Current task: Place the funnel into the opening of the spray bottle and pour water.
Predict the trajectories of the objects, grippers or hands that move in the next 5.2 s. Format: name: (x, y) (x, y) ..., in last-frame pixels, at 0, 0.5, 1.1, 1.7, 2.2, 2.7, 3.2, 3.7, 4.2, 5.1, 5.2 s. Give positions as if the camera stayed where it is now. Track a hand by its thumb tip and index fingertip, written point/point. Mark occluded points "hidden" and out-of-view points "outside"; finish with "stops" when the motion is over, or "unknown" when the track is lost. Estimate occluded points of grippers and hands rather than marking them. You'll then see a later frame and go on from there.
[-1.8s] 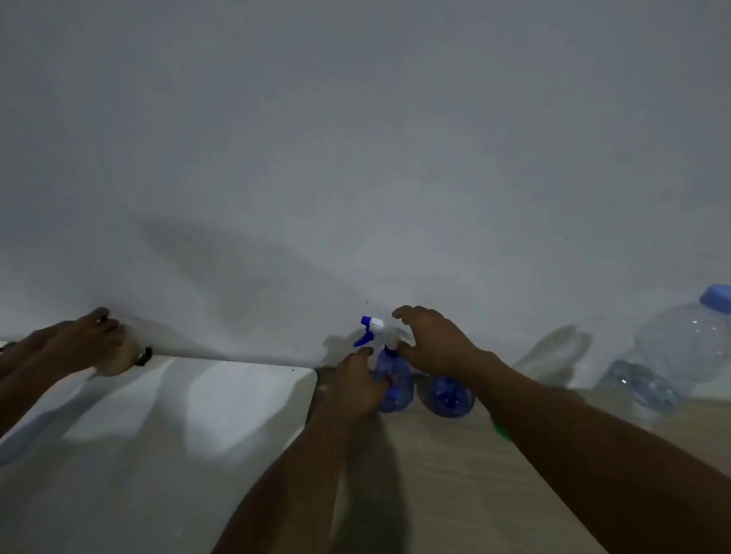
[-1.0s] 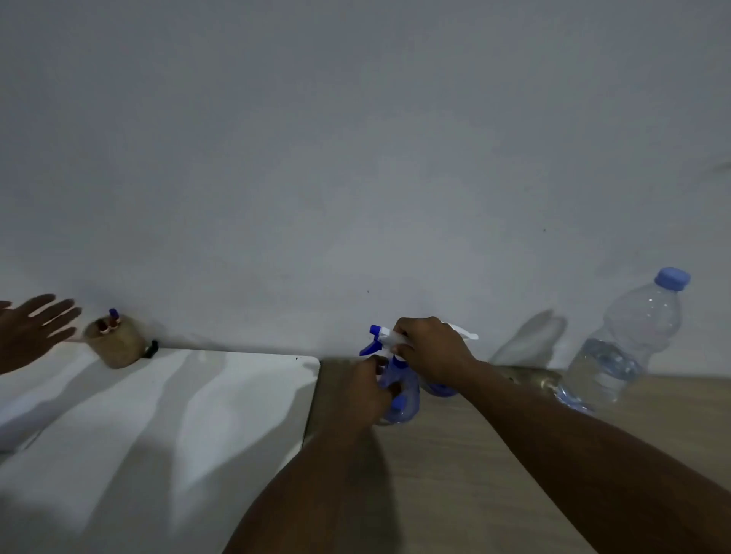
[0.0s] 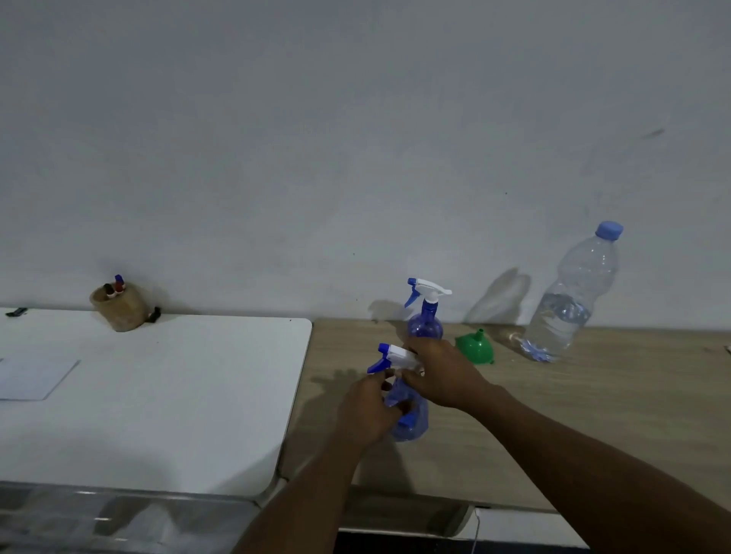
white and blue spray nozzle: (397, 356) (396, 356) (401, 358) (403, 356) (403, 356) (406, 355) (414, 336) (498, 266) (470, 454) stops
right hand: (403, 372)/(406, 361) (401, 381)/(403, 364) (400, 383)/(407, 358) (401, 383)/(407, 351) (409, 385)/(403, 350) (411, 386)/(404, 350) (416, 358)/(419, 345) (495, 292)/(495, 283) (473, 468)/(470, 429) (469, 362)/(472, 331) (467, 359)/(471, 329)

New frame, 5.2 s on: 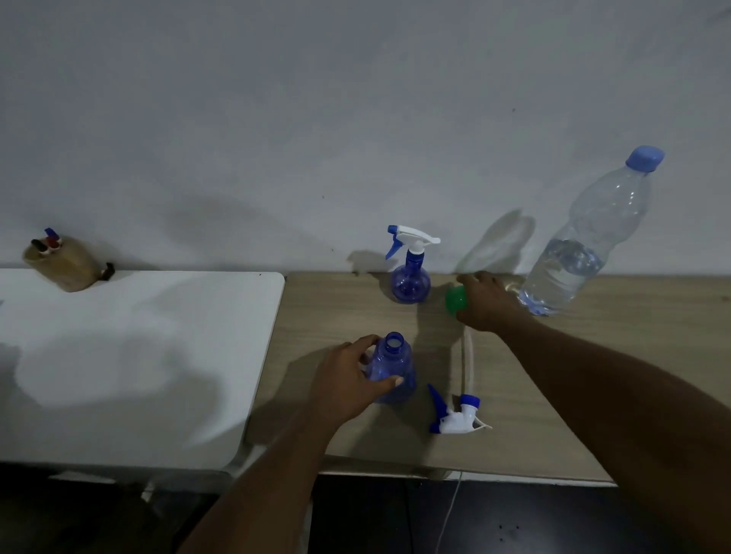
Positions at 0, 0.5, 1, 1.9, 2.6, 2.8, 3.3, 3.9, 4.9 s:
green funnel: (457, 299) (456, 284) (444, 289) (389, 324) (396, 328) stops
clear plastic water bottle: (586, 235) (586, 235) (586, 235) (586, 235) (586, 235) (586, 235) (594, 236) (621, 270) (588, 318)
light blue bottle cap: (644, 159) (644, 159) (644, 159) (644, 159) (644, 159) (644, 159) (650, 156) (685, 177) (682, 238)
left hand: (399, 380)/(382, 339) (400, 381)/(382, 338) (401, 380)/(382, 338) (398, 379)/(382, 343) (404, 410)/(376, 416) (471, 426)/(443, 434) (654, 259)/(576, 231) (675, 274)/(593, 228) (650, 337)/(576, 289)
right hand: (456, 316)/(462, 282) (457, 301)/(463, 271) (431, 287)/(448, 273) (383, 359)/(412, 319) (468, 360)/(493, 319) (556, 317)/(581, 303) (629, 153)/(635, 147) (656, 172)/(684, 182) (660, 252)/(653, 231)

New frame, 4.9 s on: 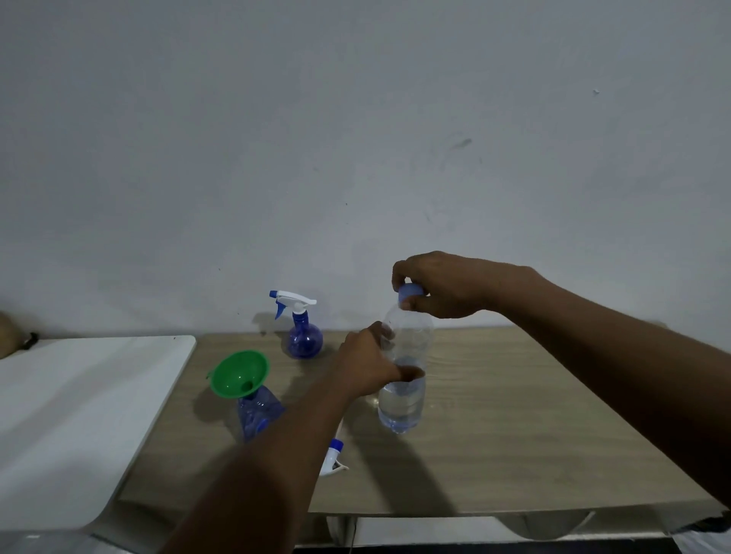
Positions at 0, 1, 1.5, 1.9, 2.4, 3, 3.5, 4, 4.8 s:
clear plastic water bottle: (404, 360) (406, 360) (406, 358) (404, 360) (394, 360) (338, 380) (340, 384) stops
light blue bottle cap: (411, 294) (455, 383) (446, 438) stops
left hand: (427, 370)/(397, 336) (426, 375)/(395, 338) (425, 373)/(395, 336) (388, 402)/(379, 368) (273, 458)/(267, 462) (259, 432)/(252, 391) (258, 421)/(251, 400) stops
right hand: (399, 304)/(403, 290) (449, 394)/(451, 377) (438, 447)/(439, 417) (395, 399)/(418, 337) (370, 362)/(392, 339) (321, 392)/(329, 350) (329, 398)/(330, 359) (336, 404)/(335, 361) (341, 399)/(339, 355)

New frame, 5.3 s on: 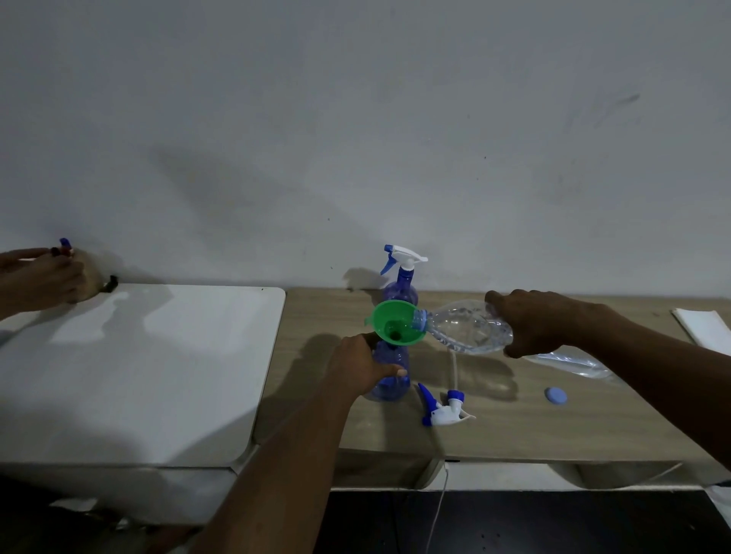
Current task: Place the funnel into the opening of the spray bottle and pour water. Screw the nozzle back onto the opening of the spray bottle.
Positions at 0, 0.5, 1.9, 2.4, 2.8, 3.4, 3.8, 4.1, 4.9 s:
green funnel: (399, 323) (399, 323) (399, 323) (399, 323) (399, 323) (390, 321) (401, 318) (423, 330) (497, 405)
clear plastic water bottle: (508, 337) (509, 336) (522, 310) (529, 316) stops
right hand: (505, 349)/(491, 306) (503, 347)/(491, 305) (495, 317)/(529, 288) (499, 318)/(544, 299) (520, 324)/(571, 313) (396, 347)/(374, 294) (399, 343)/(387, 289) (420, 353)/(424, 310) (475, 416)/(507, 406)

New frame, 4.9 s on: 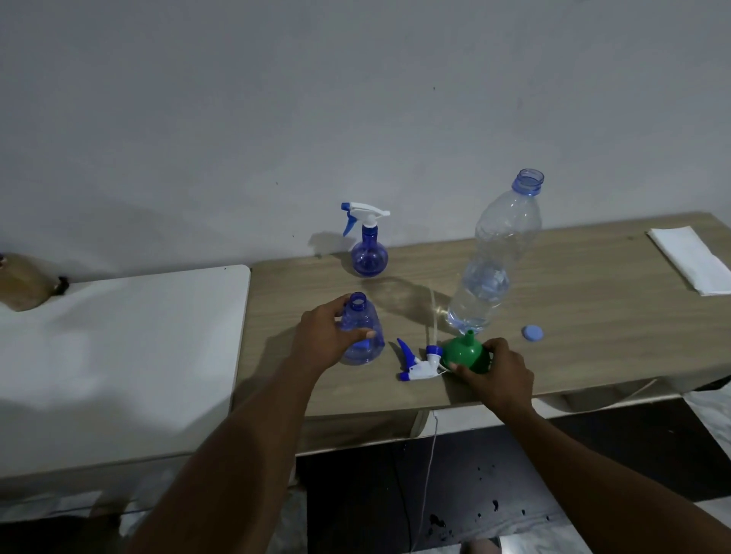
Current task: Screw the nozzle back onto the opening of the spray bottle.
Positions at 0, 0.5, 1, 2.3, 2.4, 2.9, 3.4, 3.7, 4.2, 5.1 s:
tapered blue spray bottle: (361, 331) (360, 330) (360, 332) (360, 333) (359, 335) (360, 338) (363, 338) (365, 339) (364, 338) (385, 370)
white and blue spray nozzle: (423, 367) (416, 366) (405, 323) (346, 262) (345, 278) (343, 283) (348, 284) (351, 285) (350, 286) (391, 288)
left hand: (375, 334)/(360, 301) (375, 335)/(360, 300) (374, 333)/(358, 298) (378, 334)/(367, 306) (376, 332)/(365, 311) (373, 333)/(360, 327) (363, 332)/(357, 322) (370, 335)/(361, 325) (373, 336)/(362, 324) (392, 386)/(378, 361)
right hand: (451, 365)/(483, 351) (422, 387)/(418, 349) (413, 345)/(412, 323) (347, 296)/(346, 266) (349, 303)/(345, 274) (341, 310)/(355, 284) (348, 307)/(358, 285) (349, 307)/(359, 284) (351, 312)/(357, 287) (373, 302)/(385, 292)

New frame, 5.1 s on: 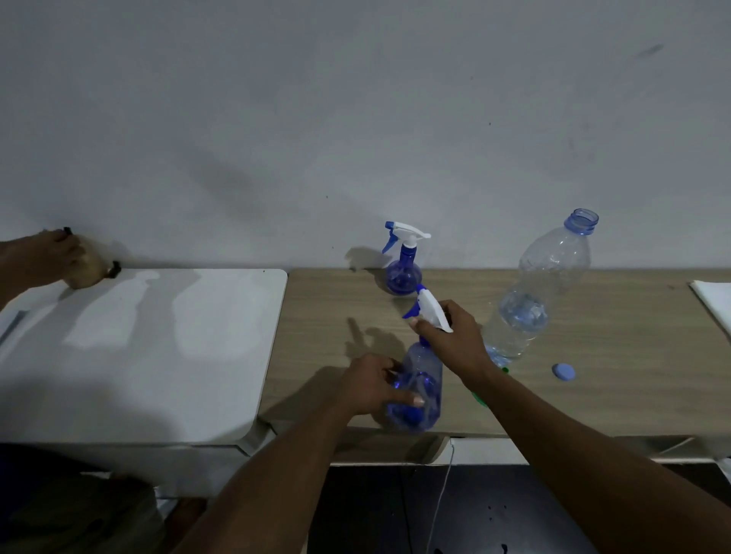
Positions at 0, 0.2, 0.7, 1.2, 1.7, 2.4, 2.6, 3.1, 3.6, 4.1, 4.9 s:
tapered blue spray bottle: (417, 388) (420, 419) (415, 453) (422, 463) (413, 442) (345, 275) (341, 258) (342, 260) (343, 257) (345, 264) (345, 264)
white and blue spray nozzle: (431, 308) (431, 325) (417, 354) (419, 360) (409, 341) (341, 215) (333, 203) (330, 214) stops
round blue spray bottle: (403, 274) (403, 274) (403, 274) (403, 274) (403, 274) (403, 274) (403, 274) (403, 274) (400, 271) (406, 299) (401, 381)
left hand: (423, 406)/(408, 379) (423, 424)/(409, 410) (420, 449)/(402, 439) (426, 453)/(409, 449) (415, 441)/(400, 429) (356, 286)/(335, 283) (351, 269)/(331, 270) (344, 267)/(333, 267) (351, 275)/(339, 276) (415, 316)/(392, 288) (406, 386)/(399, 360)
right hand: (412, 320)/(423, 312) (412, 338)/(409, 335) (406, 340)/(396, 362) (403, 343)/(401, 378) (400, 330)/(393, 346) (339, 229)/(351, 225) (332, 215)/(344, 210) (331, 222)/(340, 216) (397, 252)/(404, 240) (407, 272)/(412, 257) (398, 353)/(403, 338)

